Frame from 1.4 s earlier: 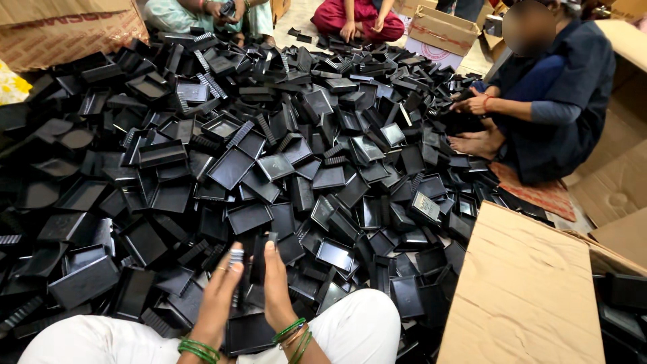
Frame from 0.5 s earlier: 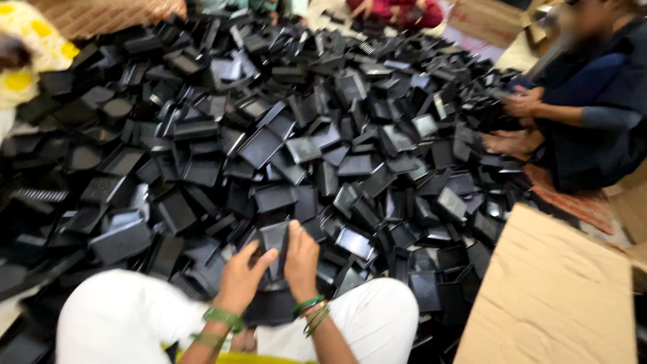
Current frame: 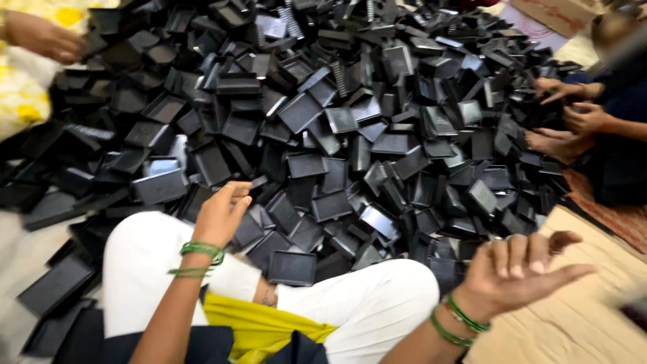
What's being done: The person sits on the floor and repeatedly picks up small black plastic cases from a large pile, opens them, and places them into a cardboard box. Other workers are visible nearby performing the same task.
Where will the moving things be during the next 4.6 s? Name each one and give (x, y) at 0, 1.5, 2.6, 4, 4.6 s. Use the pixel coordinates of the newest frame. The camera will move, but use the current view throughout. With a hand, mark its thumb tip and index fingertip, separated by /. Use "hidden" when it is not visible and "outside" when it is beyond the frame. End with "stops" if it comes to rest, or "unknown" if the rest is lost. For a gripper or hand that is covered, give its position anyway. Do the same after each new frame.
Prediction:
black plastic case: hidden (301, 213) (314, 217) hidden hidden
black plastic case: hidden hidden hidden (257, 207) (249, 221)
left hand: (251, 201)/(249, 188) (301, 206)/(295, 175) (317, 217)/(308, 197) (240, 194)/(244, 186) (231, 195)/(260, 198)
right hand: (554, 249)/(535, 226) (322, 199)/(314, 186) (337, 191)/(324, 176) (336, 180)/(355, 164) (344, 174)/(356, 174)

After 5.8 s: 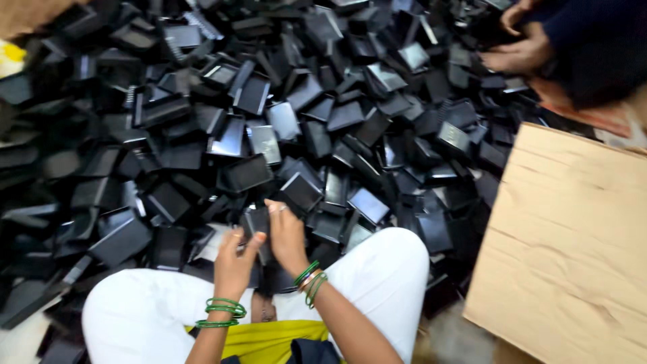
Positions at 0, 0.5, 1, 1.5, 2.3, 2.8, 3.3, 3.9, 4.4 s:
black plastic case: (258, 229) (518, 201) hidden hidden hidden hidden hidden hidden hidden
black plastic case half: hidden hidden (243, 250) (236, 246) (250, 239) (265, 233) (455, 215) hidden hidden
black plastic case half: hidden hidden hidden (284, 197) (254, 238) (267, 233) (455, 215) hidden hidden
black plastic case half: hidden hidden hidden hidden hidden hidden hidden (257, 217) (262, 231)
left hand: (257, 237)/(249, 230) (289, 259)/(287, 243) (244, 244)/(241, 233) (219, 229)/(242, 228) (251, 233)/(235, 218) (260, 235)/(260, 233) (264, 241)/(259, 227) (268, 230)/(236, 213) (251, 227)/(235, 222)
right hand: (274, 207)/(271, 208) (479, 176)/(453, 178) (297, 190)/(305, 158) (286, 191)/(285, 182) (258, 223)/(248, 212) (278, 199)/(280, 210) (420, 173)/(412, 192) (304, 193)/(313, 172) (289, 213)/(288, 215)

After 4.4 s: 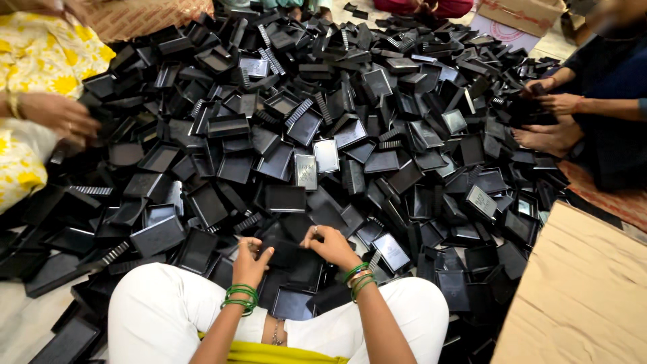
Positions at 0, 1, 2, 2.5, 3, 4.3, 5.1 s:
black plastic case half: (281, 254) (243, 252) (289, 241) (293, 257) (607, 318) hidden hidden
black plastic case half: hidden hidden hidden hidden hidden (259, 258) (271, 252)
left hand: (273, 247)/(258, 240) (225, 235)/(248, 225) (288, 249)/(279, 227) (291, 257)/(283, 247) (261, 245)/(264, 232) (242, 248)/(253, 248) (257, 248)/(258, 233)
right hand: (311, 242)/(309, 243) (350, 210)/(373, 200) (301, 232)/(295, 215) (312, 224)/(308, 233) (536, 250)/(512, 252) (371, 240)/(383, 226) (317, 230)/(313, 216)

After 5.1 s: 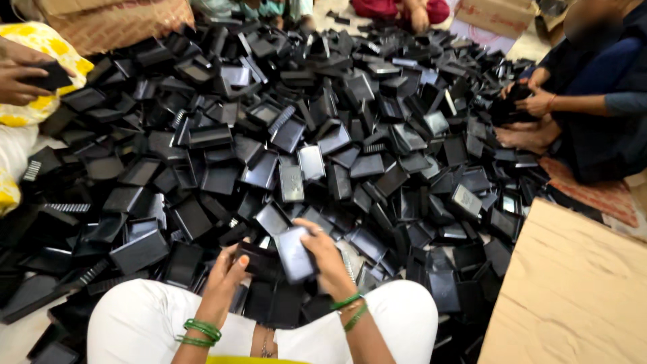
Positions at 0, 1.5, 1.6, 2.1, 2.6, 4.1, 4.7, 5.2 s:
black plastic case half: (259, 262) (266, 265) (276, 263) (443, 259) hidden hidden hidden hidden
black plastic case half: (295, 254) (269, 264) (278, 263) (443, 259) hidden hidden hidden hidden
black plastic case: hidden hidden hidden hidden (264, 289) (263, 276) (399, 256) hidden
left hand: (244, 258)/(245, 243) (259, 261)/(258, 255) (270, 266)/(265, 261) (276, 266)/(271, 256) (260, 280)/(252, 272) (262, 264)/(260, 259) (276, 269)/(274, 258) (275, 274)/(271, 265)
right hand: (304, 237)/(300, 223) (282, 232)/(281, 242) (291, 228)/(290, 247) (427, 225)/(410, 238) (355, 236)/(364, 232) (275, 250)/(270, 233) (391, 220)/(383, 234) (366, 233)/(365, 226)

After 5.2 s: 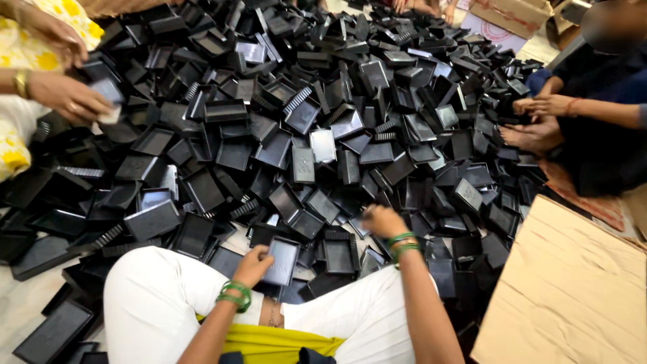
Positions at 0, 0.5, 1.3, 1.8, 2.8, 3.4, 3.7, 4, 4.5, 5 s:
black plastic case half: (281, 261) (266, 255) (265, 247) (273, 250) (291, 245) hidden hidden hidden hidden hidden
black plastic case half: hidden hidden hidden hidden hidden (270, 274) (278, 267) (283, 254) (250, 218) (280, 223)
left hand: (278, 253)/(274, 244) (261, 239)/(273, 240) (249, 229)/(270, 227) (268, 237)/(263, 223) (283, 247)/(280, 242) (263, 245)/(257, 233) (267, 252)/(264, 234) (277, 246)/(274, 242) (245, 200)/(261, 197) (263, 196)/(294, 195)
right hand: (368, 220)/(368, 212) (357, 220)/(356, 209) (344, 216)/(351, 205) (285, 233)/(282, 220) (307, 220)/(304, 225) (467, 214)/(452, 217) (466, 166)/(447, 161) (403, 177)/(393, 183) (388, 224)/(392, 219) (415, 244)/(415, 238)

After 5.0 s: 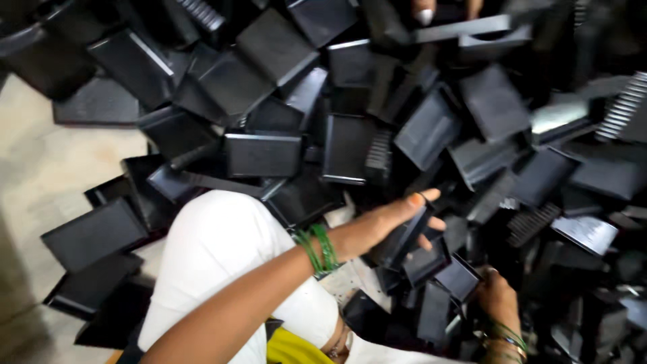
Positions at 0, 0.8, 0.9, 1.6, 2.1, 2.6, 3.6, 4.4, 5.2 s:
black plastic case half: (404, 235) (433, 258) (432, 256) (403, 228) (417, 254) (437, 269) hidden hidden hidden
black plastic case half: hidden hidden hidden (564, 298) (419, 245) (433, 253) hidden hidden hidden
black plastic case: hidden hidden hidden hidden hidden hidden hidden (374, 227) (380, 244)
left hand: (414, 196)/(436, 194) (440, 230)/(453, 259) (439, 229)/(455, 254) (415, 200)/(435, 210) (415, 225)/(413, 189) (432, 253)/(415, 218) (248, 43)/(231, 45) (366, 195)/(354, 166) (384, 223)/(381, 188)
right hand: (480, 278)/(483, 271) (504, 292)/(506, 289) (504, 290)/(509, 289) (606, 304)/(600, 268) (444, 254)/(444, 218) (489, 257)/(475, 229) (407, 241)/(428, 229) (410, 253)/(408, 215) (411, 252)/(421, 219)

